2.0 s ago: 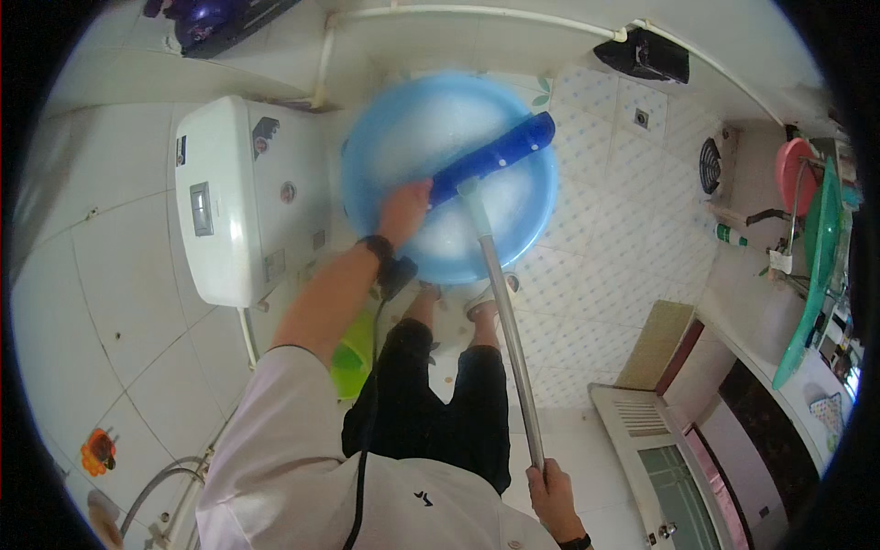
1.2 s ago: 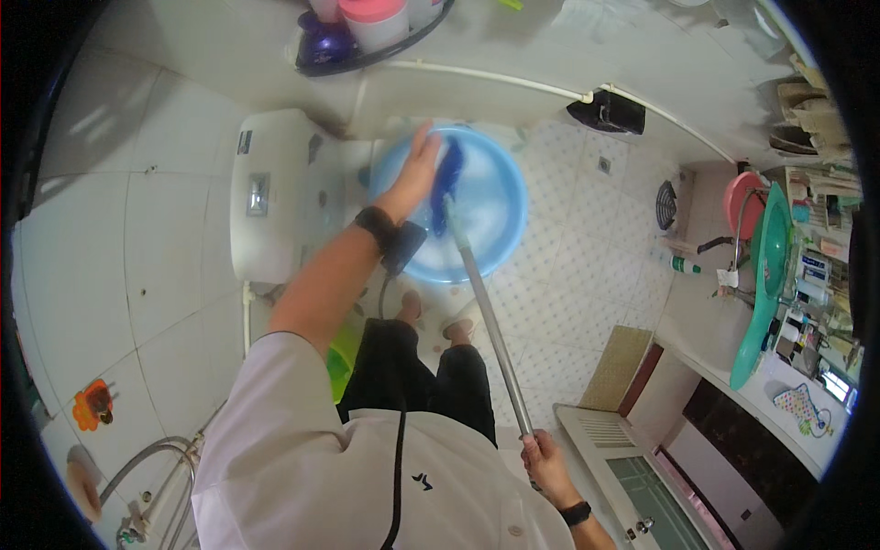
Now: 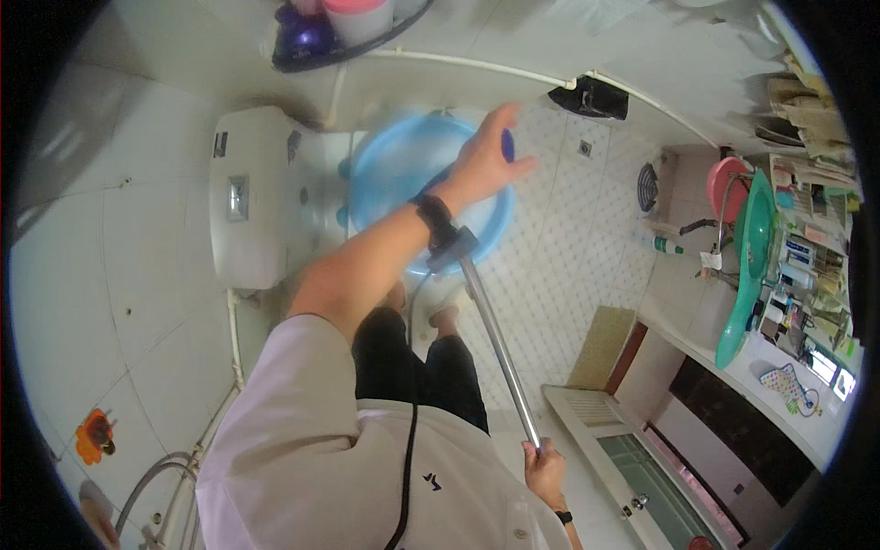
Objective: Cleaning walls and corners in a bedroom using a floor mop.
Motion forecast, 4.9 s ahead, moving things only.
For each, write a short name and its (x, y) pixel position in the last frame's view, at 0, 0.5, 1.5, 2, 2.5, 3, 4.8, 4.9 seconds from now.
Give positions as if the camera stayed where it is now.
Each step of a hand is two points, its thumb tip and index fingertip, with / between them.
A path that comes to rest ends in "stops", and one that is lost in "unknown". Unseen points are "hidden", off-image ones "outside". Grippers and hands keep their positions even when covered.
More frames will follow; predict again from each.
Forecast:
flat mop with blue head and metal handle: (473, 282) (469, 305) (507, 350) (490, 345) (491, 337) (521, 315) (520, 291) (519, 293)
left hand: (534, 168)/(519, 110) (491, 127)/(482, 140) (428, 115)/(424, 128) (443, 142)/(436, 147) (456, 132)/(450, 146) (479, 117)/(490, 153) (474, 132)/(475, 137) (467, 131)/(468, 143)
right hand: (525, 444)/(537, 453) (512, 455)/(525, 462) (549, 454)/(562, 455) (522, 473)/(537, 472) (514, 476)/(529, 476) (533, 482)/(542, 479) stops

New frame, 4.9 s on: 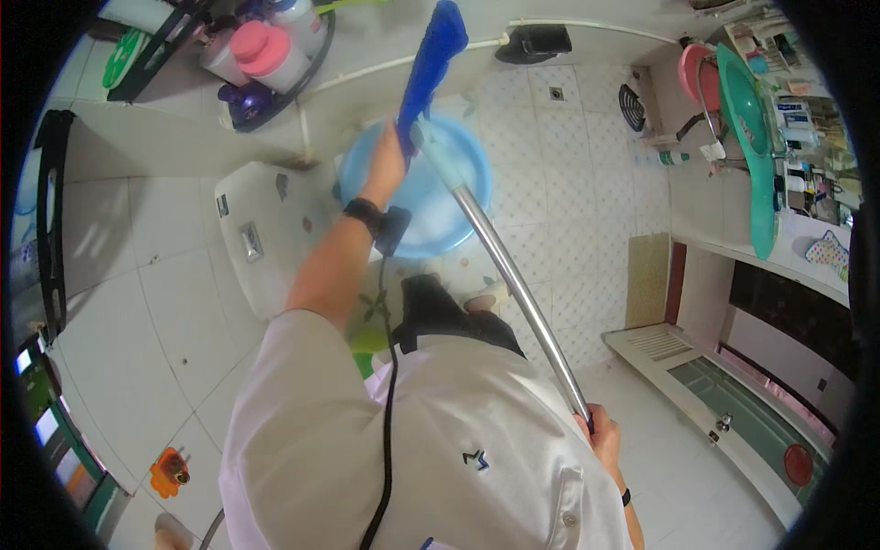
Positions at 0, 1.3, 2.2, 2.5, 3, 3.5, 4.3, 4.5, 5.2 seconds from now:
flat mop with blue head and metal handle: (488, 236) (512, 221) (489, 228) (494, 230) (496, 223) (477, 228) (490, 272) stops
left hand: (395, 121)/(408, 130) (425, 151)/(414, 146) (427, 147)/(422, 140) (428, 147)/(427, 143) (436, 134)/(425, 107) (422, 76)/(412, 87) (406, 95)/(393, 90) (379, 67)/(377, 79) (382, 79)/(381, 89)
right hand: (574, 415)/(584, 413) (573, 410)/(579, 415) (573, 409)/(583, 408) (572, 410)/(584, 410) (572, 404)/(582, 405) (570, 402)/(586, 401) (565, 403)/(580, 405) (561, 405)/(579, 408) (556, 403)/(572, 406)

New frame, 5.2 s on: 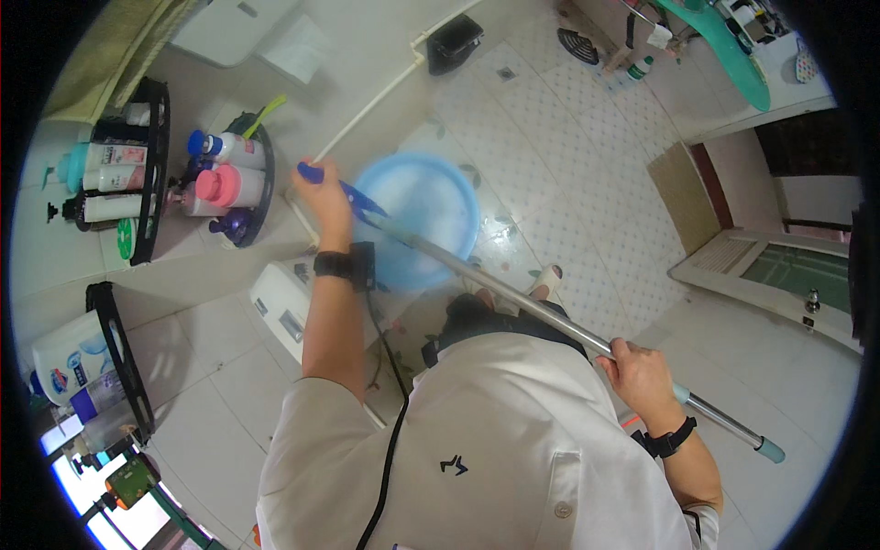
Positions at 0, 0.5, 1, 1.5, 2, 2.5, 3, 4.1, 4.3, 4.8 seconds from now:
flat mop with blue head and metal handle: (470, 271) (470, 276) (461, 269) (459, 257) (469, 251) (460, 252) (459, 251) (458, 264) (467, 269) (471, 257)
left hand: (318, 158)/(323, 165) (287, 157)/(306, 173) (286, 172)/(327, 163) (313, 174)/(337, 177) (331, 171)/(349, 161) (372, 201)/(364, 193) (365, 206)/(366, 209) (367, 213)/(366, 213) (368, 224)/(366, 219) (370, 224)/(364, 215)

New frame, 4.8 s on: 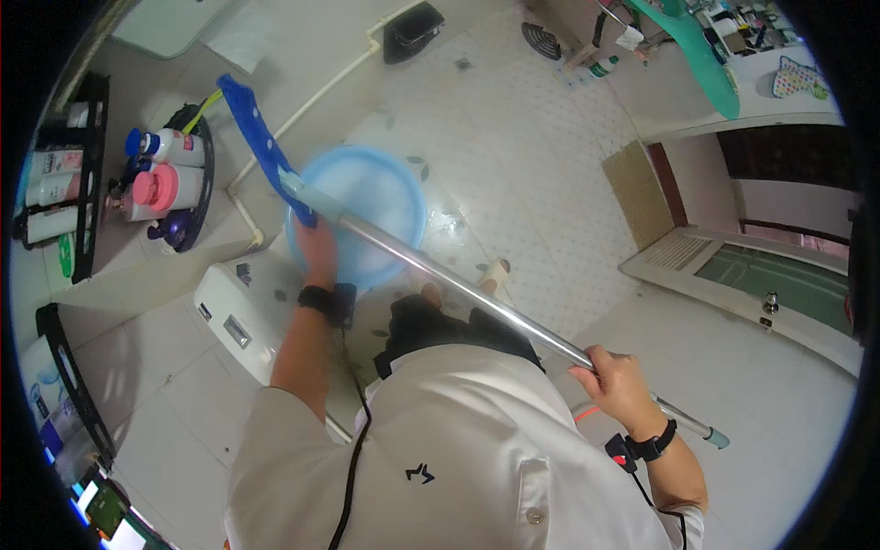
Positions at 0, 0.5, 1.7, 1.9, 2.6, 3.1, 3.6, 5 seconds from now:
flat mop with blue head and metal handle: (419, 261) (420, 237) (437, 227) (440, 225) (454, 214) (429, 241) (480, 252) (661, 261)
left hand: (312, 224)/(305, 214) (329, 212)/(316, 208) (322, 194)/(311, 169) (332, 184)/(316, 151) (323, 122)/(327, 121) (341, 130)/(339, 125) (308, 206)/(286, 188) (613, 176)/(605, 182)
right hand: (568, 374)/(588, 367) (569, 362)/(586, 359) (579, 375)/(594, 382) (582, 374)/(598, 381) (579, 384)/(592, 387) (577, 389)/(592, 389) (578, 391)/(585, 396) (645, 336)/(642, 342)

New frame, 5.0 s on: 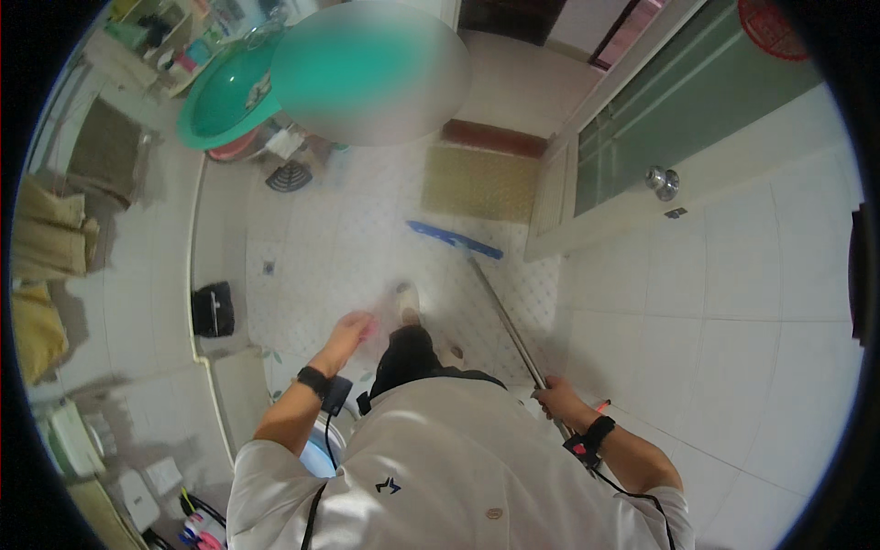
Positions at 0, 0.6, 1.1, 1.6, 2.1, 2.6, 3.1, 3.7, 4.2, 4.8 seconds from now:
flat mop with blue head and metal handle: (498, 305) (502, 225) (509, 179) (537, 130) (544, 96) (566, 78) (570, 61) (600, 48) (620, 62) (635, 86)
left hand: (371, 316)/(376, 319) (381, 212)/(380, 192) (446, 148)/(449, 129) (481, 102)/(487, 88) (525, 75)/(527, 70) (513, 52)/(510, 53) (474, 42)/(470, 47) (543, 20)/(542, 25) (579, 19)/(576, 23) (624, 38)/(622, 42)
right hand: (536, 394)/(541, 396) (571, 372)/(577, 364) (594, 350)/(599, 342) (609, 280)/(610, 279) (567, 173)/(567, 181) (573, 115)/(571, 123) (575, 84)/(571, 94) (591, 54)/(587, 56) (599, 60)/(597, 63) (612, 78)/(611, 82)

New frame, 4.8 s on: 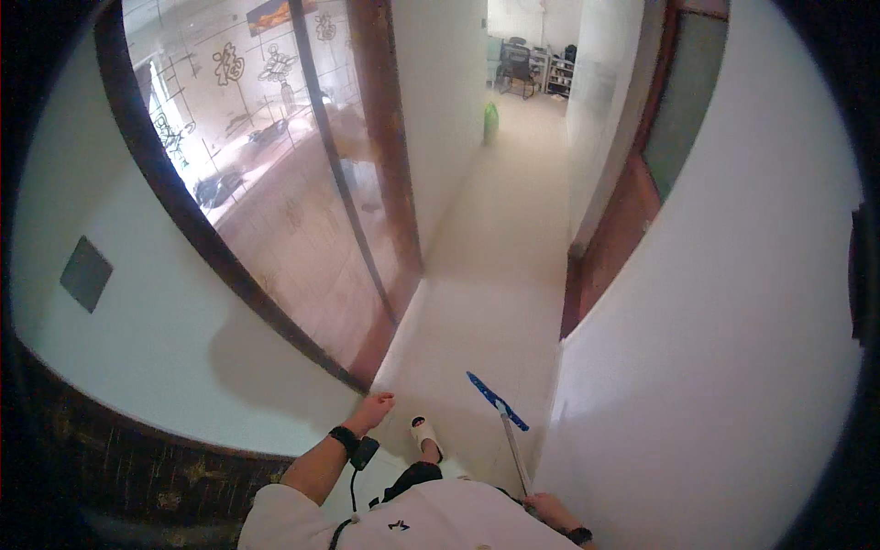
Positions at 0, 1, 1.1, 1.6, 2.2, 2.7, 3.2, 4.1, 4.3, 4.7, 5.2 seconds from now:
flat mop with blue head and metal handle: (512, 443) (478, 318) (472, 298) (423, 285) (368, 231) (332, 201) (336, 199) (231, 225) (215, 226) (197, 237) (187, 243)
sheer mesh door curtain with gold pattern: (323, 172) (310, 176) (312, 190) (364, 173) (411, 149) (410, 171) hidden hidden hidden hidden hidden
left hand: (392, 401)/(392, 398) (348, 251)/(348, 237) (342, 243)/(341, 229) (339, 198)/(342, 185) (384, 164)/(383, 166) (343, 180)/(347, 180) (256, 243)/(259, 247) (221, 269)/(222, 274) (211, 274)/(210, 283) (187, 276)/(192, 291) (174, 284)/(179, 287)
right hand: (524, 509)/(520, 502) (519, 357)/(527, 363) (519, 322)/(530, 329) (472, 292)/(478, 299) (399, 230)/(402, 236) (373, 200)/(377, 205) (350, 203)/(353, 208) (252, 198)/(254, 206) (242, 187)/(244, 194) (230, 179)/(234, 186) (211, 184)/(213, 191)

